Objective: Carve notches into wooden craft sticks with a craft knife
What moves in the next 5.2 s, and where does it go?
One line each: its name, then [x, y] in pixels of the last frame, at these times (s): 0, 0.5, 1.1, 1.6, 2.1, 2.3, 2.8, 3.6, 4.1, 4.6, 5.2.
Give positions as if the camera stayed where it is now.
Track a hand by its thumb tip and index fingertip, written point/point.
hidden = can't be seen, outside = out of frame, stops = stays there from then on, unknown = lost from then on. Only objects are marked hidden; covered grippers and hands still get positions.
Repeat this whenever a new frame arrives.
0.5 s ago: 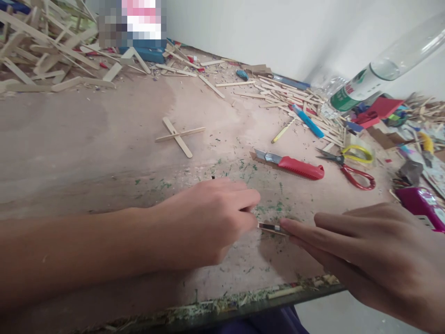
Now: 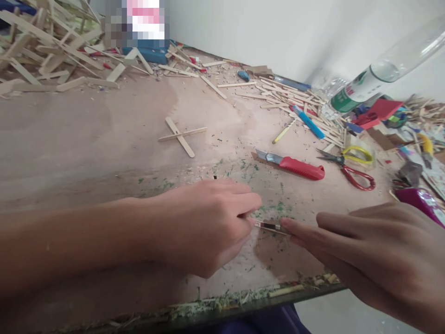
slim craft knife with dark blade: [280, 227] [278, 227] [281, 228] [281, 228] [279, 228] [278, 228] [279, 230] [288, 226] [286, 221] [287, 228] [285, 230]
left hand: [243, 233]/[227, 239] [245, 235]/[228, 242] [248, 234]/[227, 243] [249, 234]/[228, 244] [250, 233]/[228, 240] [250, 233]/[231, 239] [253, 229]/[228, 239] [249, 237]/[239, 238] [249, 217]/[255, 221] [251, 226]/[250, 233] [251, 230]/[236, 231]
right hand: [316, 240]/[285, 230] [323, 237]/[281, 231] [321, 238]/[283, 222] [314, 239]/[280, 224] [325, 239]/[281, 228] [328, 236]/[282, 231] [318, 246]/[284, 233] [318, 241]/[289, 224] [314, 234]/[288, 219] [320, 243]/[293, 228] [317, 239]/[295, 238]

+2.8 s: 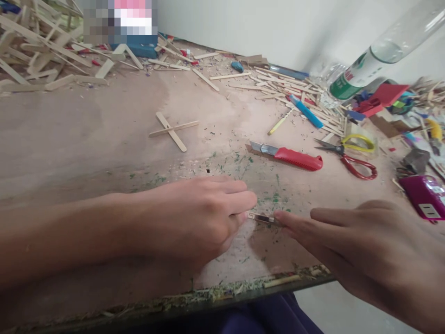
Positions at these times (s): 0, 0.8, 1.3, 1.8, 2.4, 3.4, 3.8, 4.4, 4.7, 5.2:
slim craft knife with dark blade: [273, 220] [282, 216] [280, 211] [281, 218] [279, 220] stops
left hand: [246, 219]/[222, 231] [242, 227]/[233, 229] [241, 207]/[249, 212] [244, 217]/[244, 224] [245, 221]/[231, 223] [243, 219]/[231, 228] [239, 220]/[229, 230] [236, 224]/[233, 229] [233, 225]/[228, 231] [233, 224]/[230, 231]
right hand: [313, 234]/[278, 223] [313, 230]/[284, 214] [309, 223]/[282, 208] [314, 232]/[287, 218] [311, 227]/[289, 228] [318, 228]/[276, 218] [304, 237]/[280, 219] [325, 228]/[288, 230] [299, 231]/[279, 227] [309, 230]/[277, 216]

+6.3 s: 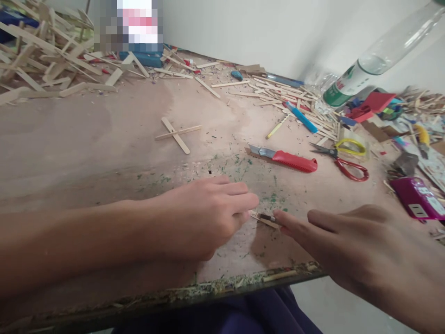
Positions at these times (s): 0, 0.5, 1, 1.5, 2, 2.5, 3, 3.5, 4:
wooden craft stick with pencil marks: [255, 215] [256, 217] [254, 217] [255, 217] [254, 215] [255, 215] [254, 210] [250, 211] [246, 216]
slim craft knife with dark blade: [274, 219] [277, 222] [276, 222] [276, 224] [278, 219] [276, 220] [273, 219] [267, 211] [266, 214]
left hand: [244, 221]/[231, 226] [243, 220]/[239, 224] [229, 218]/[239, 224] [228, 217]/[240, 226] [230, 217]/[244, 223] [229, 219]/[243, 223] [240, 222]/[225, 229] [249, 222]/[257, 213] [252, 232]/[256, 191]
right hand: [315, 229]/[275, 219] [310, 234]/[278, 218] [289, 234]/[276, 218] [293, 238]/[276, 220] [293, 229]/[275, 213] [290, 229]/[273, 215] [287, 228]/[270, 213] [278, 221]/[263, 207] [278, 222]/[262, 208]

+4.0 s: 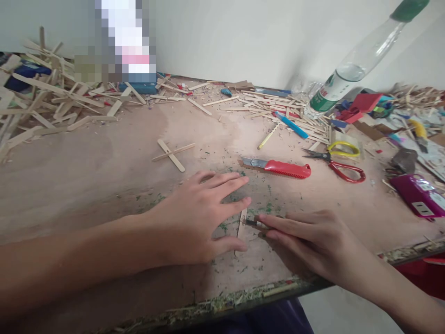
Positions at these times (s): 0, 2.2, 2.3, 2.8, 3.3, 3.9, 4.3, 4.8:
right hand: [272, 233]/[256, 219] [274, 230]/[259, 222] [275, 230]/[259, 221] [280, 228]/[260, 223] [281, 230]/[260, 218] [278, 229]/[258, 218] [272, 230]/[255, 219] [271, 227]/[255, 217]

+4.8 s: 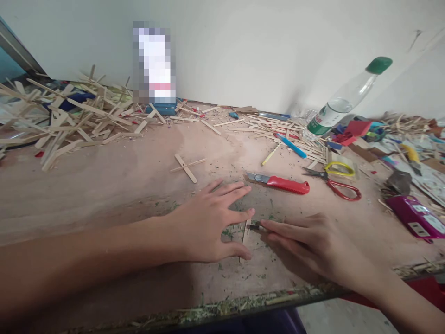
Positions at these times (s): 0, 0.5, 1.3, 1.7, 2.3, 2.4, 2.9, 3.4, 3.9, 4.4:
slim craft knife with dark blade: [263, 229] [272, 226] [264, 226] [265, 227] [268, 232] [271, 227] [280, 243] [273, 237] [269, 233] [263, 231]
right hand: [273, 236]/[258, 227] [284, 235]/[266, 223] [276, 236]/[259, 224] [275, 236]/[259, 223] [281, 238]/[263, 225] [285, 236]/[268, 223] [303, 255]/[277, 235] [294, 248]/[268, 230] [290, 248]/[267, 230] [283, 247]/[262, 227]

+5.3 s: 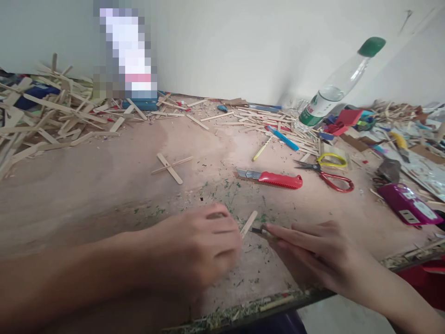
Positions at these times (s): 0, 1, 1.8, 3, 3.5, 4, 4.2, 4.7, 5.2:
wooden craft stick with pencil marks: [243, 232] [247, 251] [236, 250] [238, 247] stops
slim craft knife with dark blade: [266, 233] [271, 258] [262, 244] [255, 242] [258, 242] [260, 242] [261, 242] [259, 241] [256, 236]
left hand: [233, 258]/[228, 262] [220, 255]/[233, 259] [231, 240]/[236, 240] [245, 276]/[244, 219] [242, 274]/[244, 218] [244, 277]/[243, 218] stops
right hand: [282, 244]/[261, 230] [295, 268]/[266, 248] [287, 254]/[258, 237] [275, 248]/[265, 253] unknown

